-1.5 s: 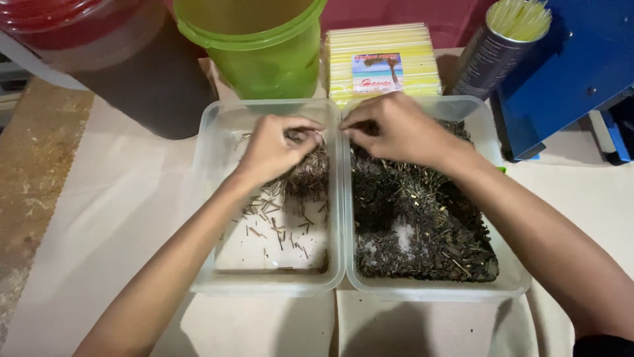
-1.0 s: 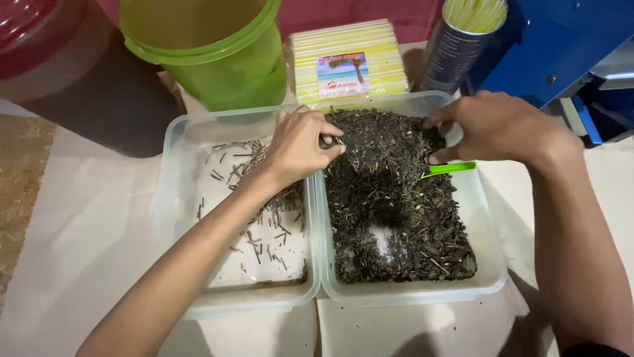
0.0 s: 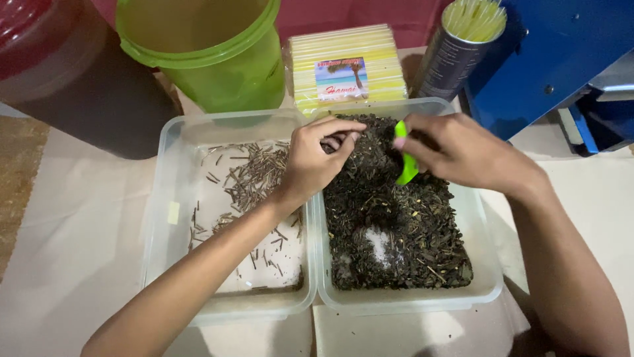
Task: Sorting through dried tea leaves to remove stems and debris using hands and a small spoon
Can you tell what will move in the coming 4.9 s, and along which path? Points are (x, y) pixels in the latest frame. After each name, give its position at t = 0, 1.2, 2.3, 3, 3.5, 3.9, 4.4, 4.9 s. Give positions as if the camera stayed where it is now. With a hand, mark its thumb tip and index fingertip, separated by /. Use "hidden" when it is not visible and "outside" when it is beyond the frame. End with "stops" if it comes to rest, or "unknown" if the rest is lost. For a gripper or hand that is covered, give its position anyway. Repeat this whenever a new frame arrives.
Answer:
small green plastic spoon: (407, 159) (429, 123) hidden (435, 156) (449, 246) (380, 226) (398, 164) (482, 232)
left hand: (357, 135)/(367, 127) (340, 134)/(355, 135) (340, 131)/(345, 103) (351, 138)/(354, 117) (349, 137)/(353, 126) (346, 129)/(349, 106) (343, 127)/(351, 125) (366, 149)/(372, 142)
right hand: (396, 147)/(408, 154) (435, 119)/(438, 109) (432, 144)/(431, 135) (443, 163)/(436, 158) (453, 247)/(440, 249) (392, 228)/(378, 228) (404, 174)/(396, 169) (483, 237)/(479, 239)

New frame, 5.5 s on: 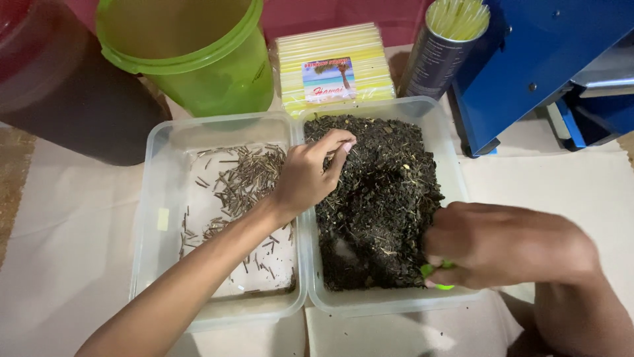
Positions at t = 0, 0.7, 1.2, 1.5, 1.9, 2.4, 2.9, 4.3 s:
small green plastic spoon: (438, 275) (410, 208) (391, 164) (391, 134) (418, 124) (407, 119) (400, 112) (401, 111)
left hand: (351, 148)/(356, 141) (349, 147)/(357, 145) (341, 135)/(352, 130) (343, 142)/(351, 139) (352, 149)/(352, 141) (346, 147)/(352, 146) stops
right hand: (435, 283)/(445, 264) (416, 222)/(413, 233) (409, 189)/(390, 185) (420, 162)/(408, 159) (453, 128)/(451, 139) (398, 112)/(411, 110) (395, 130)/(395, 122) (403, 111)/(411, 109)

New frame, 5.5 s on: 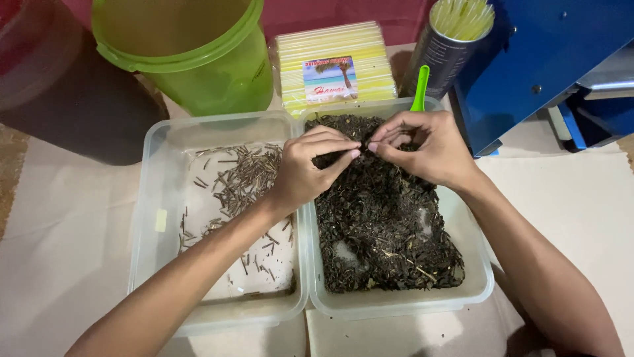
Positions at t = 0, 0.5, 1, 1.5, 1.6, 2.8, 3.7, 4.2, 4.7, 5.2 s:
right hand: (375, 149)/(374, 137) (371, 159)/(366, 148) (371, 159)/(365, 148) (384, 163)/(375, 153) (375, 178)/(371, 166) (366, 150)/(359, 147) (367, 156)/(359, 151) (374, 182)/(374, 176) (369, 149)/(365, 141) (372, 150)/(369, 144)

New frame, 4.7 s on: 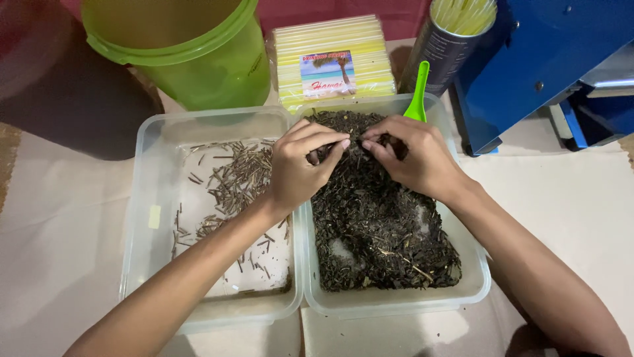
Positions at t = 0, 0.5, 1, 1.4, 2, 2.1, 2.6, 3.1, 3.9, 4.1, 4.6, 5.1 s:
thin brown tea stem: hidden hidden hidden hidden hidden hidden hidden hidden hidden (361, 130) (356, 142) (355, 145)
left hand: (345, 140)/(348, 138) (343, 141)/(347, 137) (338, 135)/(341, 131) (337, 132)/(339, 128) (336, 131)/(337, 127) (337, 131)/(338, 127) (342, 142)/(345, 139) (339, 137)/(340, 133) (338, 135)/(340, 131) (340, 138)/(342, 134) (337, 136)/(340, 130) (348, 143)/(349, 134)
right hand: (366, 145)/(363, 137) (369, 146)/(366, 140) (368, 138)/(360, 128) (369, 143)/(364, 138) (363, 153)/(363, 149) (362, 150)/(359, 146) (364, 151)/(360, 149) (364, 158)/(358, 144) (379, 134)/(378, 131) (375, 134)/(374, 131) (369, 142)/(366, 140) (365, 146)/(363, 143)

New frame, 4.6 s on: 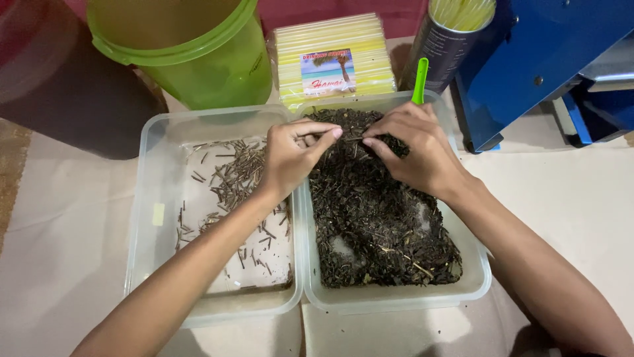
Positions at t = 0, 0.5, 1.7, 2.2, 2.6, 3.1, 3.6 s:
left hand: (336, 133)/(340, 127) (347, 140)/(348, 131) (351, 154)/(353, 145) (347, 152)/(348, 138) (339, 142)/(338, 128) (339, 145)/(342, 129) (350, 156)/(353, 150)
right hand: (368, 139)/(365, 137) (364, 142)/(362, 140) (359, 149)/(357, 148) (359, 154)/(354, 153) (360, 152)/(355, 151) (361, 147)/(357, 146) (365, 154)/(355, 147)

